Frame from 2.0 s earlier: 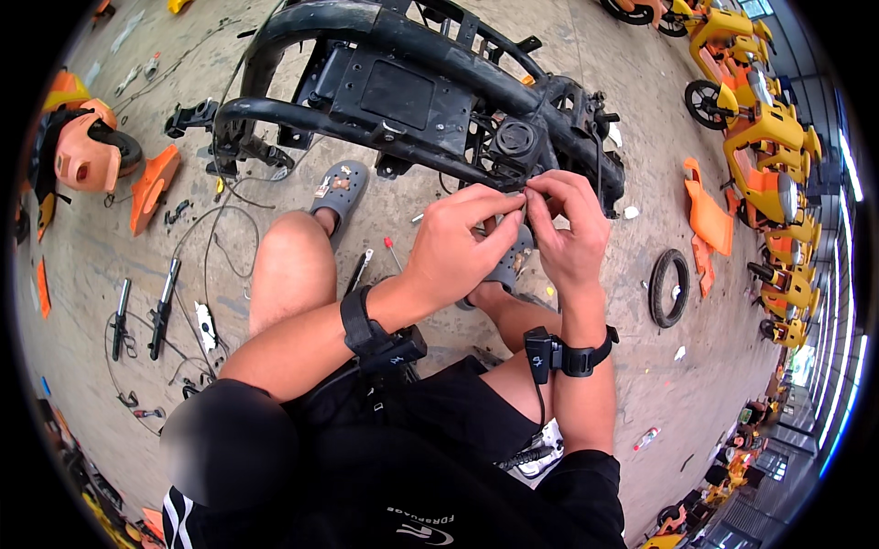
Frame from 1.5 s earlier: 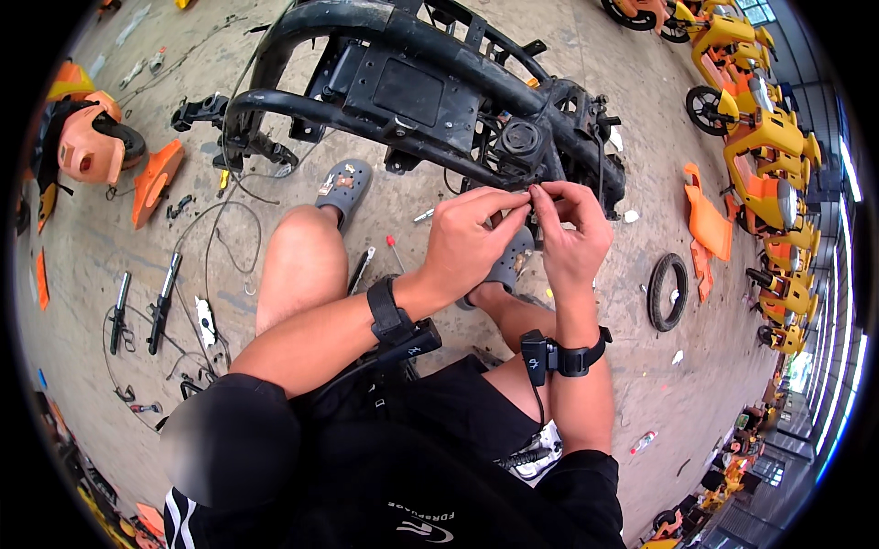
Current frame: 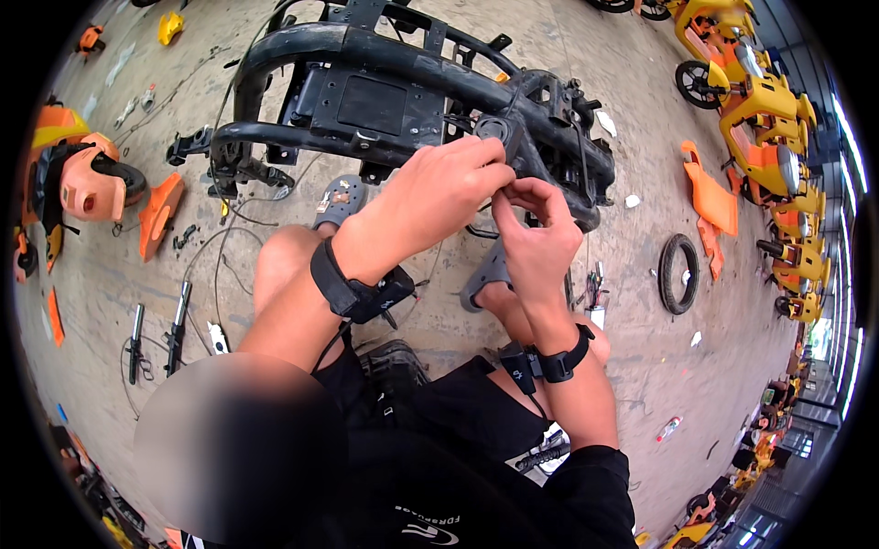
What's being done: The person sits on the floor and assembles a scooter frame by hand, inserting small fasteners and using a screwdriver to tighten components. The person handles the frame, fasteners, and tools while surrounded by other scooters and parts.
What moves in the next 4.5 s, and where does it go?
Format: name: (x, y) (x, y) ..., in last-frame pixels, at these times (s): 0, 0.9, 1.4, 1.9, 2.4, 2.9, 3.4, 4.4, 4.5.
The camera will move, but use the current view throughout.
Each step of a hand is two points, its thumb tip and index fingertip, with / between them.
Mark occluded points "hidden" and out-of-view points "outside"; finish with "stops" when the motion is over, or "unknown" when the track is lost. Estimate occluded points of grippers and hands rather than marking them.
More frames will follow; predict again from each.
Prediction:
left hand: (485, 182)/(501, 176) (497, 166)/(496, 160) (497, 167)/(499, 162) (496, 167)/(496, 162) (490, 173)/(494, 164) (493, 171)/(494, 165) (493, 174)/(495, 167) stops
right hand: (500, 194)/(514, 184) (499, 189)/(505, 180) (499, 190)/(513, 182) (494, 186)/(501, 183) (509, 188)/(515, 176) (513, 186)/(518, 184) (515, 183)/(525, 181) (507, 187)/(509, 183) (513, 191)/(518, 182)

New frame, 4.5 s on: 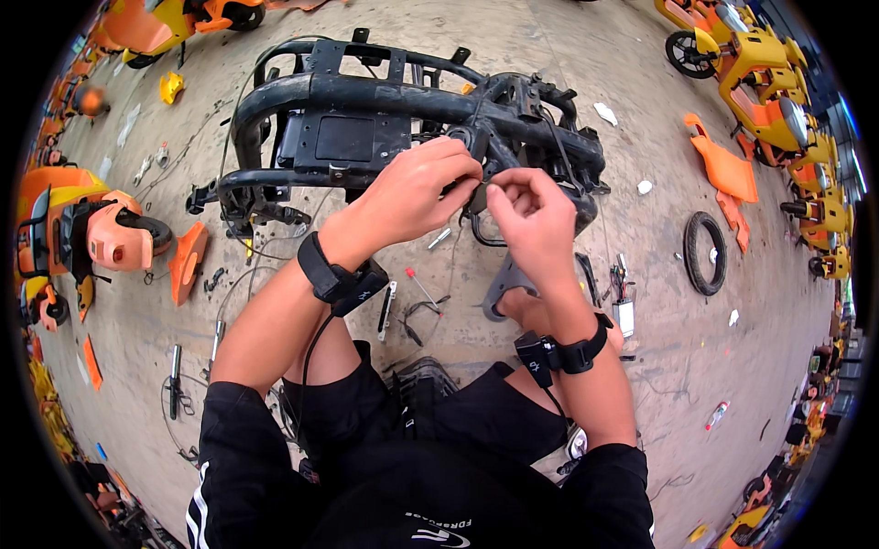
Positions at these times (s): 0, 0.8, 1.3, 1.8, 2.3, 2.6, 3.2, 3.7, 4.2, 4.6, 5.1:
right hand: (493, 193)/(496, 183) (492, 183)/(484, 187) (493, 187)/(499, 179) (491, 181)/(483, 190) (497, 192)/(504, 182) (488, 186)/(494, 186) (515, 180)/(515, 181) (488, 200)/(488, 185) (485, 196)/(484, 186) (499, 193)/(496, 187) (495, 183)/(476, 167)

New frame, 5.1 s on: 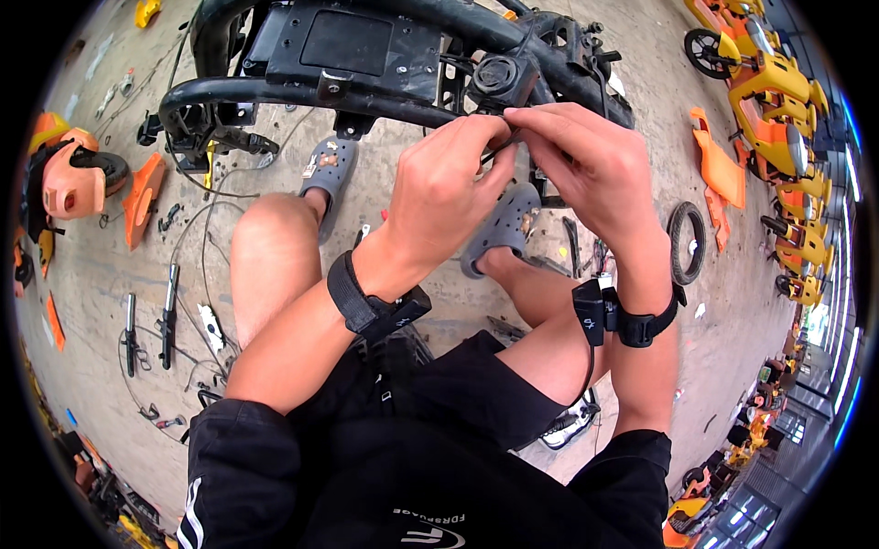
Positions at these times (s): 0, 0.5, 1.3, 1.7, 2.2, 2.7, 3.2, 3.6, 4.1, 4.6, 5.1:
left hand: (509, 150)/(505, 129) (511, 160)/(503, 136) (518, 159)/(515, 147) (518, 160)/(516, 146) (518, 162)/(511, 148) (517, 163)/(514, 147) (511, 158)/(508, 140) (503, 143)/(504, 129) stops
right hand: (536, 135)/(521, 111) (532, 136)/(536, 125) (539, 146)/(540, 132) (536, 150)/(527, 142) (638, 126)/(611, 164) (651, 125)/(622, 180) (671, 121)/(642, 173) (669, 120)/(641, 171) (667, 121)/(639, 173) (665, 122)/(639, 175) (656, 122)/(629, 173)

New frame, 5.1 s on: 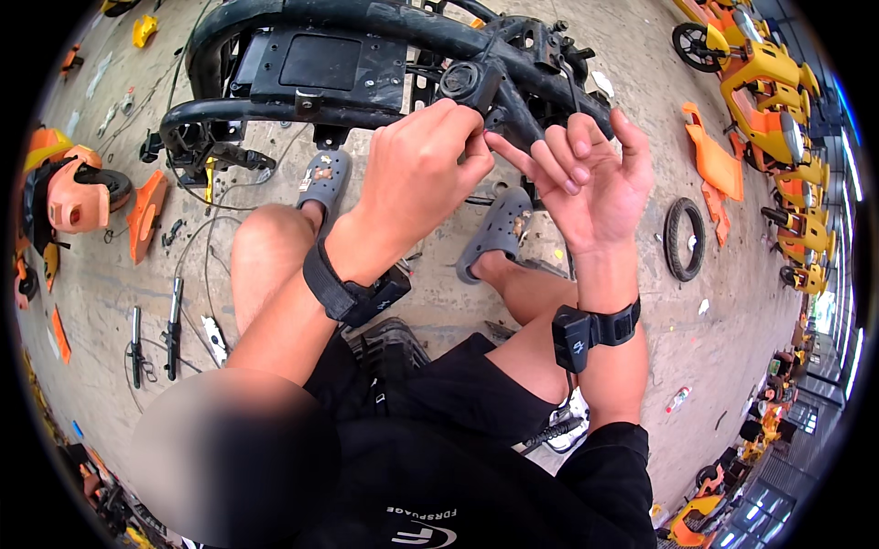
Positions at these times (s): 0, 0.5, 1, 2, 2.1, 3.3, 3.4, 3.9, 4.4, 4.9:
left hand: (473, 138)/(472, 132) (471, 138)/(475, 130) (470, 135)/(476, 129) (466, 134)/(471, 125) (467, 144)/(471, 120) (451, 133)/(469, 125) (452, 136)/(469, 126) (458, 142)/(477, 123) (458, 145)/(475, 129) (456, 137)/(474, 128)
right hand: (621, 110)/(596, 163) (532, 134)/(527, 128) (507, 143)/(506, 122) (498, 143)/(502, 132) (499, 146)/(501, 134) (498, 143)/(503, 131) (495, 144)/(502, 132) (487, 140)/(481, 142) (488, 144)/(491, 138) (493, 143)/(496, 143)

